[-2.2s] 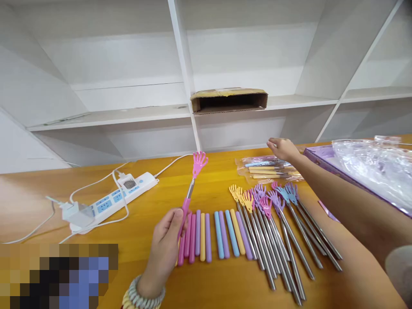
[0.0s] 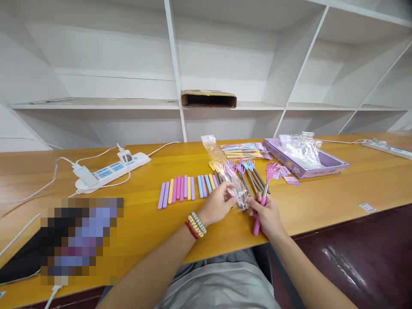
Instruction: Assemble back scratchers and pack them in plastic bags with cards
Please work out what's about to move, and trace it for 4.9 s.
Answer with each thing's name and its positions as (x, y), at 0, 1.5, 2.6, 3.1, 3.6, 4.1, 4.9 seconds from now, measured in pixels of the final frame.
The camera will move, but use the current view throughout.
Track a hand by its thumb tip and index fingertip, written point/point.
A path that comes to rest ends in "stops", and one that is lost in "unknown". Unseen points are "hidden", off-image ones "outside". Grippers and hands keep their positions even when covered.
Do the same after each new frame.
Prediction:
pink back scratcher: (264, 197) (243, 202) (238, 203) (240, 200) (221, 187) (222, 183) (222, 182)
clear plastic bag: (224, 170) (215, 159) (190, 150) (211, 160) (186, 157) (197, 157) (201, 164)
left hand: (237, 198)/(236, 189) (224, 179)/(222, 171) (223, 181)/(220, 174) (233, 186)/(232, 183) (214, 170)/(211, 170) (223, 176)/(221, 176) (220, 173)/(225, 180)
right hand: (248, 199)/(260, 202) (242, 207)/(236, 203) (236, 213)/(233, 202) (241, 207)/(243, 209) (240, 214)/(240, 201) (242, 212)/(237, 203) (245, 209)/(243, 203)

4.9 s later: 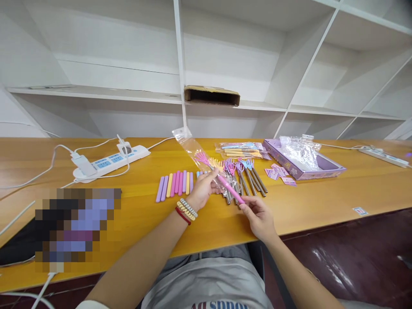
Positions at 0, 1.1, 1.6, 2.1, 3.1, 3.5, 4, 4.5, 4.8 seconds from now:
clear plastic bag: (201, 160) (215, 166) (214, 165) (211, 169) (222, 182) (223, 182) (223, 179) (219, 180) (218, 180)
left hand: (219, 170)/(224, 177) (230, 181)/(230, 188) (231, 180)/(227, 178) (223, 174)/(225, 177) (233, 185)/(230, 191) (234, 187)/(232, 192) (235, 188)/(233, 195) (229, 181)/(228, 186) (229, 181)/(227, 184)
right hand: (241, 206)/(240, 200) (232, 213)/(236, 192) (232, 212)/(235, 195) (234, 212)/(237, 197) (233, 217)/(235, 197) (232, 215)/(234, 197) (232, 215)/(234, 197) (232, 230)/(234, 203) (229, 232)/(230, 206)

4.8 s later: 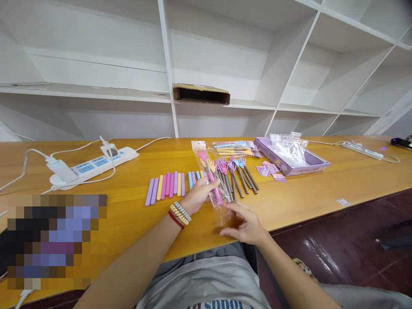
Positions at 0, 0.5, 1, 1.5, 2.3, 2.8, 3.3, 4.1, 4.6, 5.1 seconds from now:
pink back scratcher: (210, 178) (210, 176) (222, 182) (228, 176) (234, 178) (233, 179) (234, 181) stops
clear plastic bag: (210, 180) (210, 176) (220, 176) (228, 170) (235, 174) (234, 175) (234, 178) (237, 178) (235, 178) (235, 181)
left hand: (221, 180)/(220, 184) (221, 179)/(218, 182) (233, 195)/(230, 191) (233, 211)/(232, 186) (233, 207)/(230, 194) (231, 202)/(230, 193) (230, 203)/(229, 196) (228, 202)/(229, 197) (226, 202)/(227, 196) (233, 203)/(231, 195)
right hand: (222, 232)/(222, 206) (228, 213)/(227, 210) (227, 211)/(228, 212) (228, 207)/(232, 208) (230, 206)/(231, 198) (229, 206)/(230, 202) (229, 206)/(228, 202) (230, 204)/(228, 208) (229, 205)/(226, 203) (233, 202)/(231, 206)

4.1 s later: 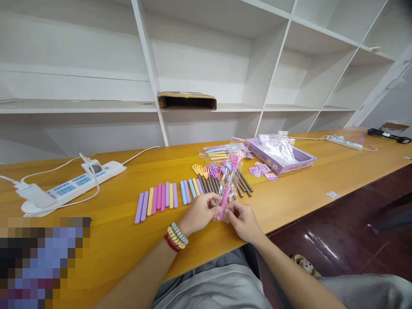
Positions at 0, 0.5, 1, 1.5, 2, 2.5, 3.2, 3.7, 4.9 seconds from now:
pink back scratcher: (229, 187) (227, 188) (228, 189) (258, 176) (264, 179) (260, 191) (241, 219) (225, 208) (216, 218)
clear plastic bag: (229, 183) (228, 184) (228, 187) (258, 175) (264, 177) (260, 188) (238, 216) (223, 205) (216, 217)
left hand: (222, 209)/(224, 204) (221, 209)/(222, 203) (227, 210)/(226, 201) (223, 202)/(221, 197) (210, 194)/(211, 193) (214, 195)/(213, 192) (214, 189)/(212, 189) (209, 184)/(204, 178) (212, 182)/(209, 180)
right hand: (225, 210)/(224, 215) (224, 212)/(221, 210) (228, 209)/(226, 213) (259, 189)/(260, 194) (265, 192)/(264, 198) (270, 203)/(269, 212) (261, 238)/(264, 244) (242, 225)/(246, 232) (255, 174)/(260, 170)

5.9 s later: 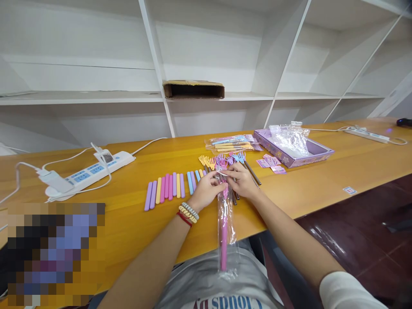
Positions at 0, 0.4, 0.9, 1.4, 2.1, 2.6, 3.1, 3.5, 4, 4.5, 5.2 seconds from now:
pink back scratcher: (225, 225) (220, 228) (216, 228) stops
clear plastic bag: (226, 224) (220, 228) (216, 230) (215, 231) (214, 228) stops
small purple printed card: (223, 173) (232, 166) (234, 165) (232, 168) (234, 169) (232, 171) (231, 174) (231, 175) (228, 176) stops
right hand: (228, 176)/(219, 173) (231, 169)/(231, 162) (233, 170)/(237, 161) (232, 173)/(232, 169) (234, 175)/(234, 164) (234, 169)/(234, 166) (233, 173)/(235, 164) (235, 169)/(234, 166) (234, 170)/(233, 167) (236, 176)/(234, 167) (225, 177)/(228, 170)

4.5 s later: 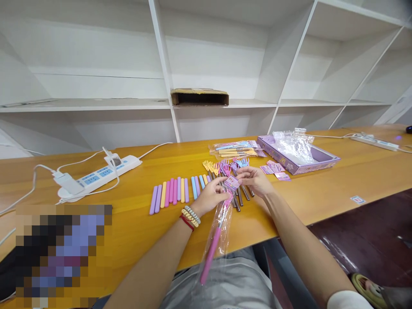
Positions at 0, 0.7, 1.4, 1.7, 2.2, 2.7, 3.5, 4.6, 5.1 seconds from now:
pink back scratcher: (218, 233) (217, 232) (216, 228) (216, 228) (216, 226) (216, 210) (214, 201) (226, 203) (247, 155)
clear plastic bag: (218, 233) (218, 232) (216, 228) (216, 228) (216, 226) (215, 207) (214, 201) (221, 196) (248, 151)
small purple printed card: (231, 184) (229, 183) (231, 181) (231, 183) (232, 181) (202, 162) (193, 163) (200, 159) (251, 137)
left hand: (232, 196)/(229, 178) (232, 195)/(230, 178) (229, 193)/(230, 183) (230, 193)/(232, 183) (230, 193)/(231, 180) (208, 171)/(201, 164) (200, 168)/(190, 162) (216, 172)/(210, 168) (219, 177)/(214, 174)
right hand: (240, 182)/(238, 173) (229, 183)/(232, 176) (232, 187)/(229, 185) (234, 188)/(231, 187) (235, 189)/(229, 185) (217, 226)/(216, 217) (239, 248)/(229, 231) (235, 218)/(236, 215) (244, 157)/(247, 159)

